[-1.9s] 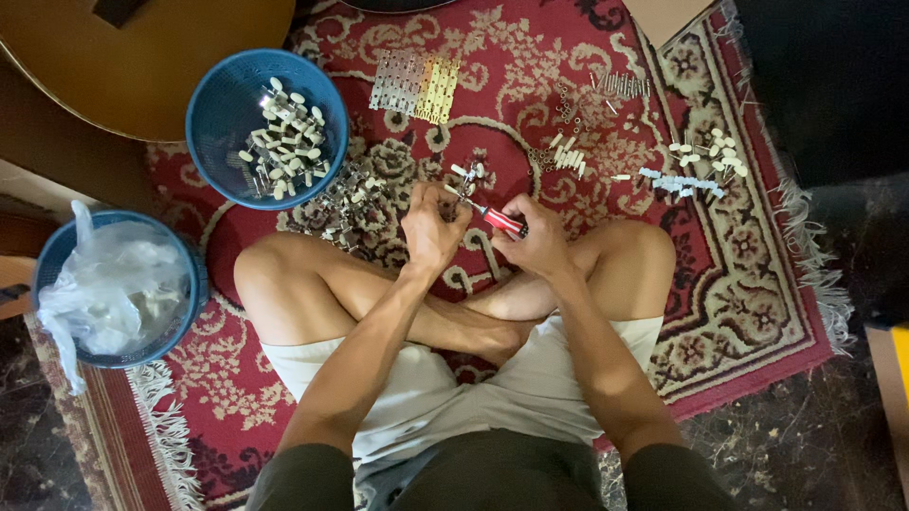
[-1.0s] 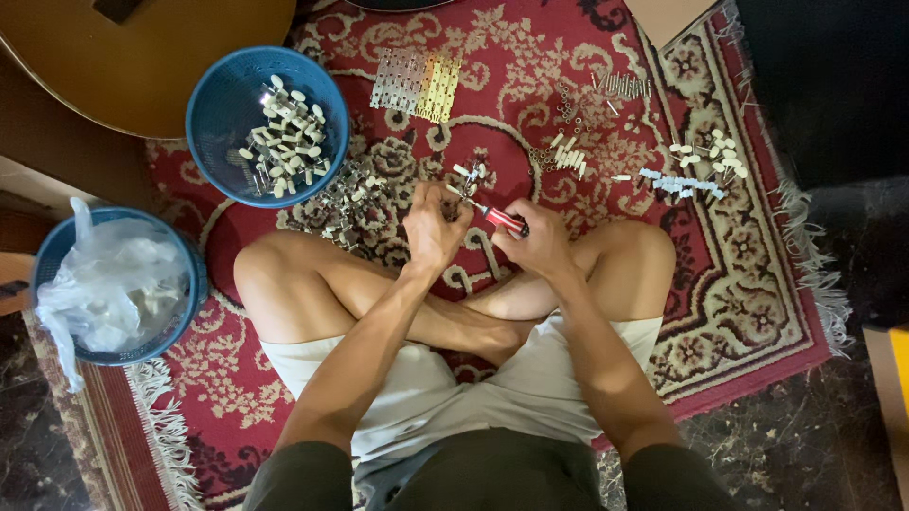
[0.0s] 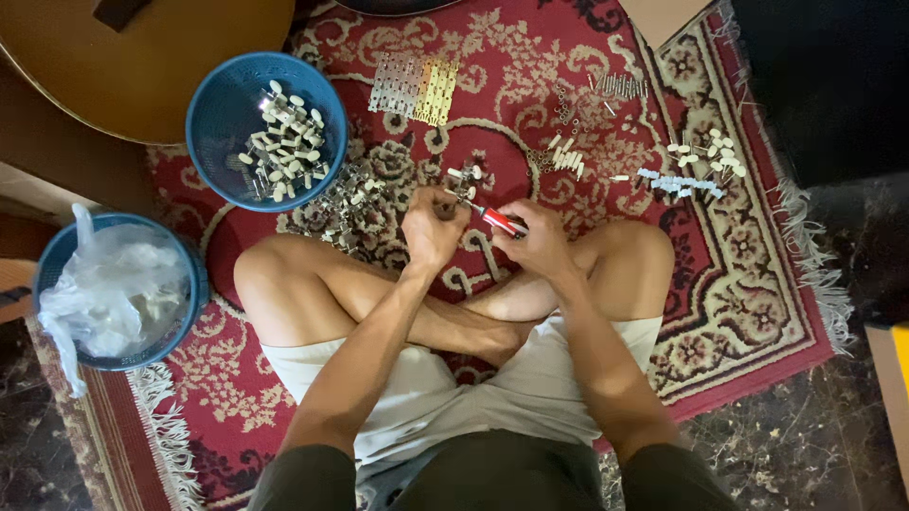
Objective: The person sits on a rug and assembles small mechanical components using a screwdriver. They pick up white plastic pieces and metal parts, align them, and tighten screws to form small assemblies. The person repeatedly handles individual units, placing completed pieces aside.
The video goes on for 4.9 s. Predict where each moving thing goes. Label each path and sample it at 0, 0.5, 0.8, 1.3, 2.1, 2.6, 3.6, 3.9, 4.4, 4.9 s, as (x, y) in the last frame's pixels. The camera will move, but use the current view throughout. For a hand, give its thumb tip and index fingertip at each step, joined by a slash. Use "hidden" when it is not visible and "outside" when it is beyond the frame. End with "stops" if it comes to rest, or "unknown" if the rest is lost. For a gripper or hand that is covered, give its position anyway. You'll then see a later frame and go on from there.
red, white and blue screwdriver: (494, 217) (505, 216) (507, 214) (504, 211) (474, 219) (472, 227) (472, 226) (471, 226) (470, 222) (494, 218)
metal guitar tuner strip with white knobs: (463, 190) (466, 189) (470, 188) (466, 184) (447, 188) (449, 190) (449, 191) (451, 191) (450, 190) (443, 182)
left hand: (462, 210)/(454, 206) (465, 211)/(463, 192) (458, 209)/(468, 188) (462, 202)/(452, 170) (431, 174)/(443, 177) (428, 176)/(443, 176) (432, 181)/(446, 183) (433, 182)/(445, 183) (431, 179)/(444, 180) (427, 176)/(437, 168)
right hand: (492, 229)/(501, 216) (501, 228)/(498, 208) (505, 225)/(503, 204) (499, 225)/(498, 203) (469, 230)/(468, 208) (468, 228)/(459, 211) (465, 228)/(458, 209) (464, 227)/(457, 208) (464, 222)/(460, 201) (486, 224)/(487, 204)

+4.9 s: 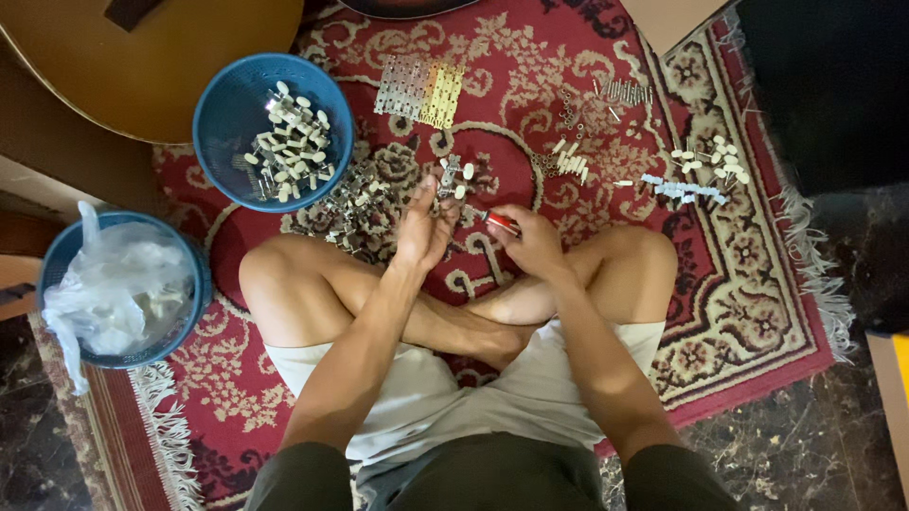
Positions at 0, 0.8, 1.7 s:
metal guitar tuner strip with white knobs: (449, 185) (487, 204) (487, 202)
left hand: (433, 178)/(442, 171) (474, 198)/(483, 192) (489, 216)/(486, 199)
right hand: (490, 227)/(491, 207) (501, 205)/(499, 203) (498, 210)/(499, 203)

